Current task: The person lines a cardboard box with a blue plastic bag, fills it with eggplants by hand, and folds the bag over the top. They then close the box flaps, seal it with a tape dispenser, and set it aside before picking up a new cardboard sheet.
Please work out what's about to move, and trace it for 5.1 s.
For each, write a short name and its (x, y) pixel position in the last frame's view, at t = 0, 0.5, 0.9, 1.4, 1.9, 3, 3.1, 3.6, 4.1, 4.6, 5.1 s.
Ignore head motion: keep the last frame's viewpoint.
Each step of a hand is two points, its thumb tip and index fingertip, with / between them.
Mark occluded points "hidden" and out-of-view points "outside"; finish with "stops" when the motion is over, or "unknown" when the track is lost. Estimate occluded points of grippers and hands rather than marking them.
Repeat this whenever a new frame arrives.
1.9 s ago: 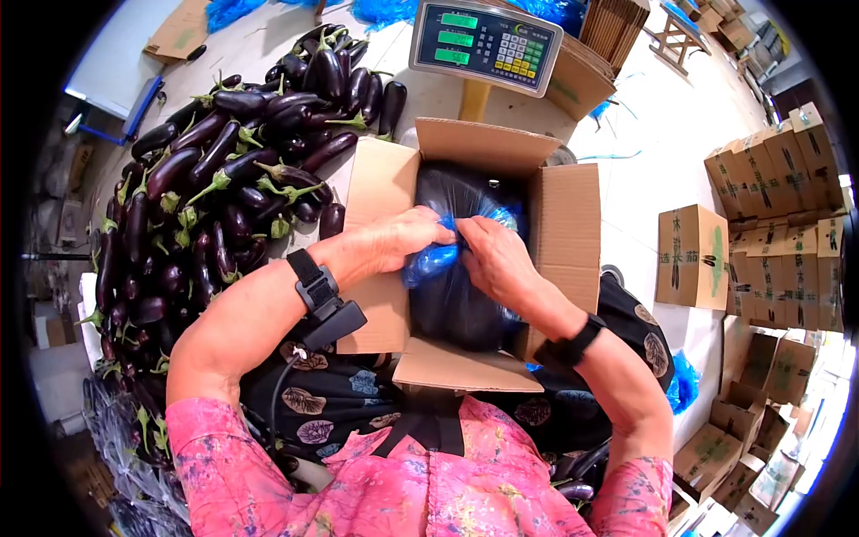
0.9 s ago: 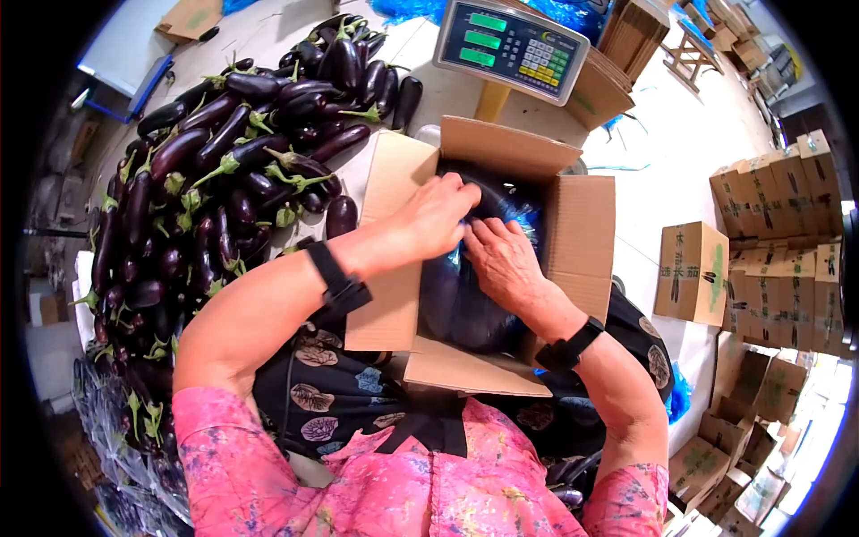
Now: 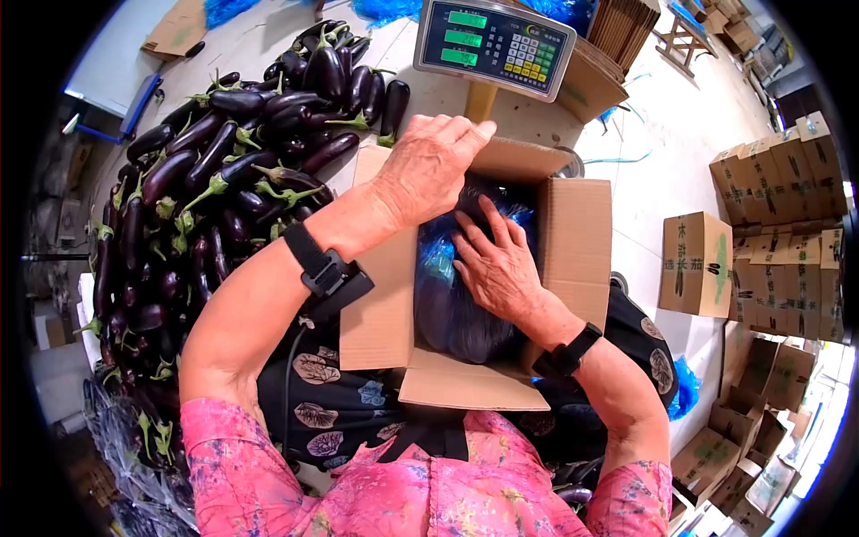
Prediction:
cardboard box with green print: (476, 268) (476, 282) (477, 269) (451, 267) (441, 244) (472, 247) (471, 248) (459, 246) (452, 245) (460, 241) (469, 250)
blue plastic bag of eggplants: (472, 268) (472, 297) (472, 297) (472, 297) (472, 297) hidden hidden hidden hidden hidden hidden
yellow tape dispenser: hidden hidden hidden hidden hidden hidden hidden (595, 349) (583, 347) (656, 317) (594, 225)
left hand: (466, 157)/(489, 135) (451, 249)/(468, 211) (448, 317)/(473, 219) (441, 305)/(471, 219) (385, 147)/(372, 112) (486, 189)/(493, 144) (488, 178)/(494, 141) (496, 162)/(499, 141) (491, 157)/(494, 138) (514, 149)/(523, 116) (575, 143)/(556, 191)
right hand: (461, 263)/(461, 235) (476, 417)/(467, 361) (503, 334)/(507, 295) (466, 387)/(488, 302) (467, 354)/(478, 276) (667, 273)/(674, 249) (651, 286)/(661, 271) (607, 302)/(610, 310) (591, 359)/(597, 341) (657, 331)/(662, 302) (574, 276)/(610, 209)

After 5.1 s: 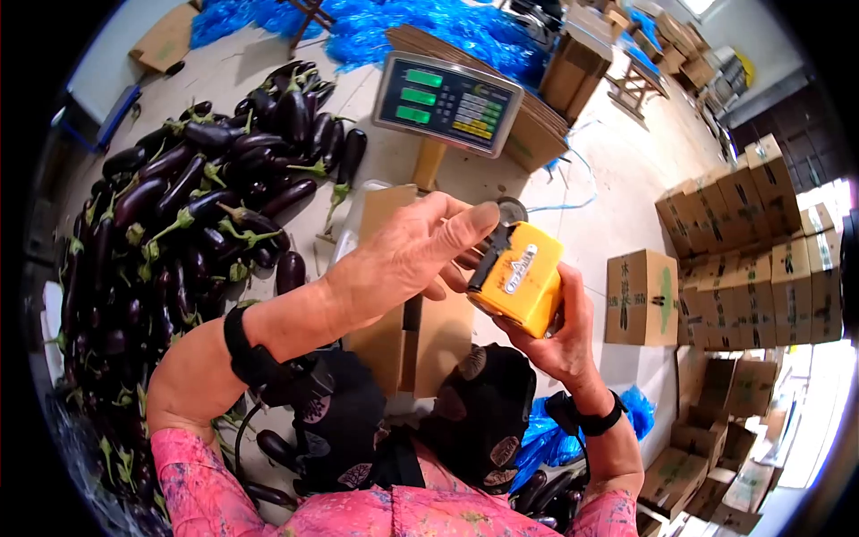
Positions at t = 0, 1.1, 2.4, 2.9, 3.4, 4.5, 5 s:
cardboard box with green print: (413, 302) (413, 302) (413, 302) (417, 298) (416, 304) (430, 305) (379, 283)
yellow tape dispenser: (517, 275) (436, 280) (438, 283) (442, 279) (467, 292) (499, 310) (338, 241)
left hand: (492, 212)/(482, 249) (289, 256)/(289, 277) (381, 203)/(381, 182) (445, 213)/(436, 206) (442, 212)/(433, 208) (386, 260)/(399, 263) (330, 237)/(340, 224)
right hand: (504, 319)/(535, 260) (466, 301)/(452, 255) (464, 306)/(456, 258) (471, 304)/(465, 257) (495, 315)/(488, 269) (503, 323)/(512, 280) (370, 261)/(374, 229)

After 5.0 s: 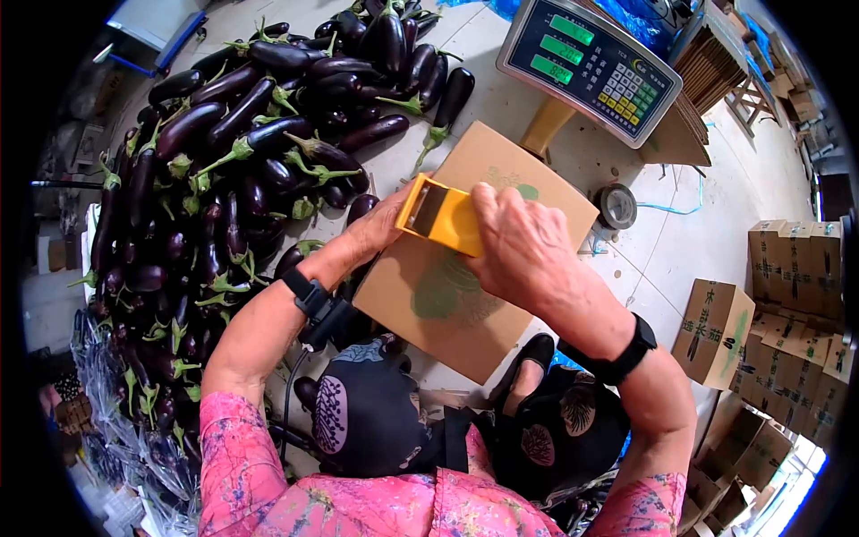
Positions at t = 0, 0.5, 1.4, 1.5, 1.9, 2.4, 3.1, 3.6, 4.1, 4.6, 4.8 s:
cardboard box with green print: (470, 255) (473, 251) (471, 251) (471, 251) (470, 251) (498, 262) (456, 234) (454, 229) (445, 228) (450, 228) (478, 237)
yellow tape dispenser: (443, 215) (537, 279) (586, 328) (579, 323) (555, 310) (570, 287) (427, 197) (563, 284) (591, 325) (564, 268) (585, 274)
left hand: (427, 200)/(440, 183) (422, 188)/(423, 170) (420, 185)/(423, 180) (421, 183)/(424, 182) (426, 185)/(445, 195) (446, 191)/(465, 200) (418, 183)/(420, 172) (414, 157)/(412, 166) (410, 156)/(406, 165) (417, 156)/(417, 154) (463, 179)/(467, 146)
right hand: (481, 249)/(494, 210) (554, 314)/(580, 282) (599, 358)/(621, 320) (591, 351)/(609, 316) (559, 321)/(568, 295) (584, 319)/(610, 282) (474, 234)/(489, 194) (567, 317)/(598, 286) (589, 345)/(610, 327) (533, 268)/(537, 253) (587, 283)/(600, 276)

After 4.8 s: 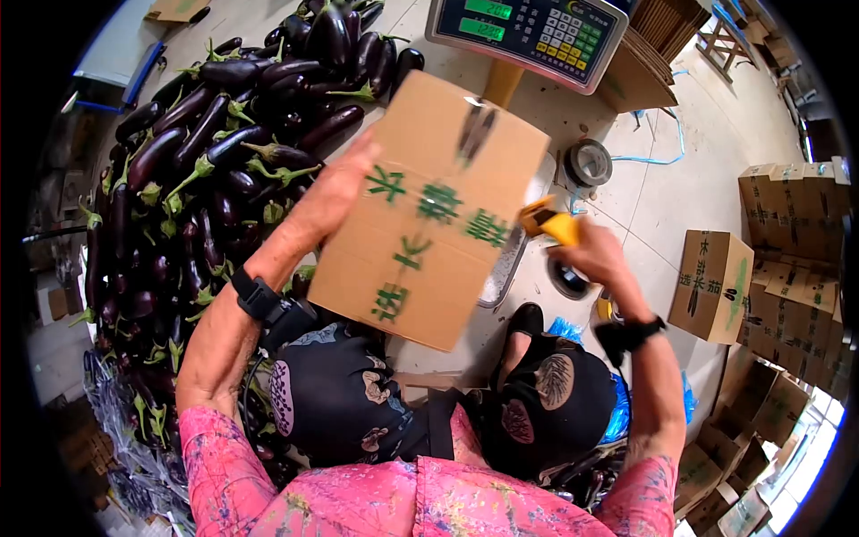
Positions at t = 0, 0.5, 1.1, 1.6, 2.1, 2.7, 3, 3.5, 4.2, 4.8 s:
cardboard box with green print: (429, 211) (504, 260) (444, 260) (483, 262) (475, 249) (481, 259) (481, 259) (481, 259) (481, 259) (481, 252)
yellow tape dispenser: (556, 235) (623, 213) (561, 203) (645, 287) (620, 270) (412, 213) (418, 235) (494, 243) (486, 245) (505, 250)
left hand: (386, 153)/(396, 121) (502, 258)/(526, 211) (352, 238)/(370, 245) (426, 139)/(428, 130) (382, 161)/(377, 133) (310, 176)/(360, 196) (358, 208)/(375, 229) (284, 184)/(287, 202) (386, 210)/(385, 217) (400, 190)/(401, 184)
right hand: (557, 244)/(573, 235) (640, 200)/(621, 197) (571, 192)/(551, 194) (671, 286)/(636, 255) (613, 299)/(633, 253) (448, 277)/(478, 192) (445, 292)/(466, 216) (482, 297)/(517, 233) (480, 284)/(496, 228) (485, 281)/(497, 222)

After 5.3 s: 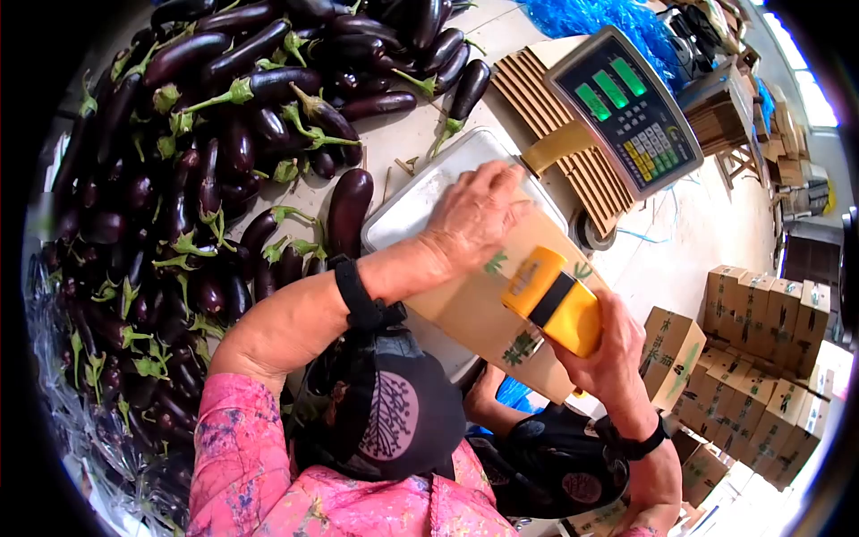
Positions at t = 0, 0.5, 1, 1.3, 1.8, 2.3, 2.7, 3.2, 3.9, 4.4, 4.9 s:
cardboard box with green print: (503, 295) (531, 300) (543, 309) (531, 302) (530, 301) (527, 301) (534, 311) (485, 292) (674, 361) (702, 392) (691, 383)
yellow tape dispenser: (553, 301) (610, 355) (586, 358) (555, 346) (562, 373) (559, 341) stops
left hand: (521, 204)/(519, 169) (514, 199)/(511, 160) (517, 191)/(513, 160) (507, 169)/(505, 141) (510, 171)/(508, 143) (508, 173)/(505, 143) (482, 173)/(487, 175) (387, 230)/(393, 243) (730, 305)/(716, 303) (713, 374)/(723, 346) (685, 336)/(698, 320)
right hand: (551, 334)/(588, 293) (617, 384)/(648, 358) (590, 380)/(619, 362) (563, 363)/(590, 347) (570, 389)/(594, 379) (544, 337)/(554, 325) (610, 303)/(582, 281) (560, 295)/(530, 279) (649, 397)/(642, 380) (662, 435)/(648, 426) (663, 424)/(661, 411)

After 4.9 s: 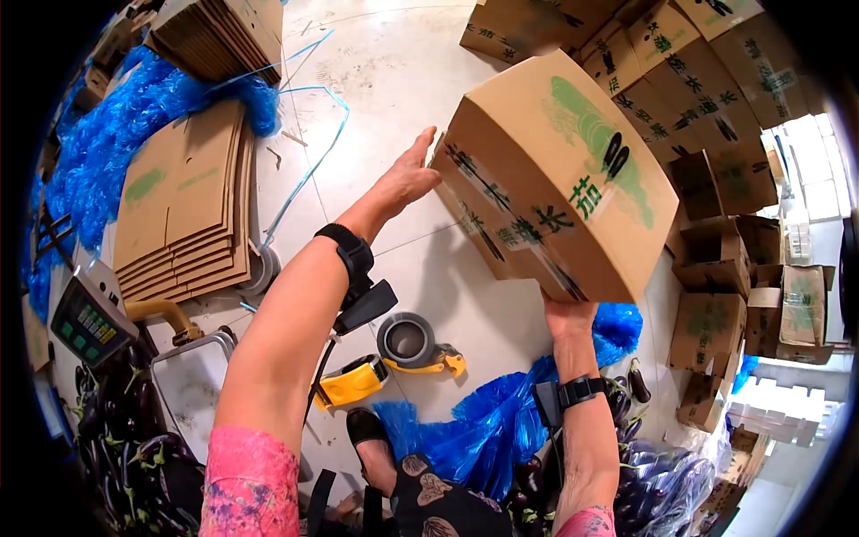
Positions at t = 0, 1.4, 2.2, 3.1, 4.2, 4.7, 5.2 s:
cardboard box with green print: (557, 181) (456, 180) (441, 184) stops
stack of flattened cardboard boxes: (185, 201) (185, 201) (185, 201) (177, 207) (158, 211) (154, 171) (127, 244)
left hand: (438, 178)/(438, 128) (364, 267)/(337, 235) (303, 268)/(285, 246) (195, 271)/(201, 264) (139, 292)/(137, 256) (132, 241)/(131, 213) (111, 359)/(101, 304)
right hand: (596, 270)/(578, 253) (557, 244)/(550, 222) (544, 288)/(534, 282) (198, 210)/(244, 190) (215, 229)/(218, 270) (168, 211)/(201, 179) (126, 318)/(149, 276)

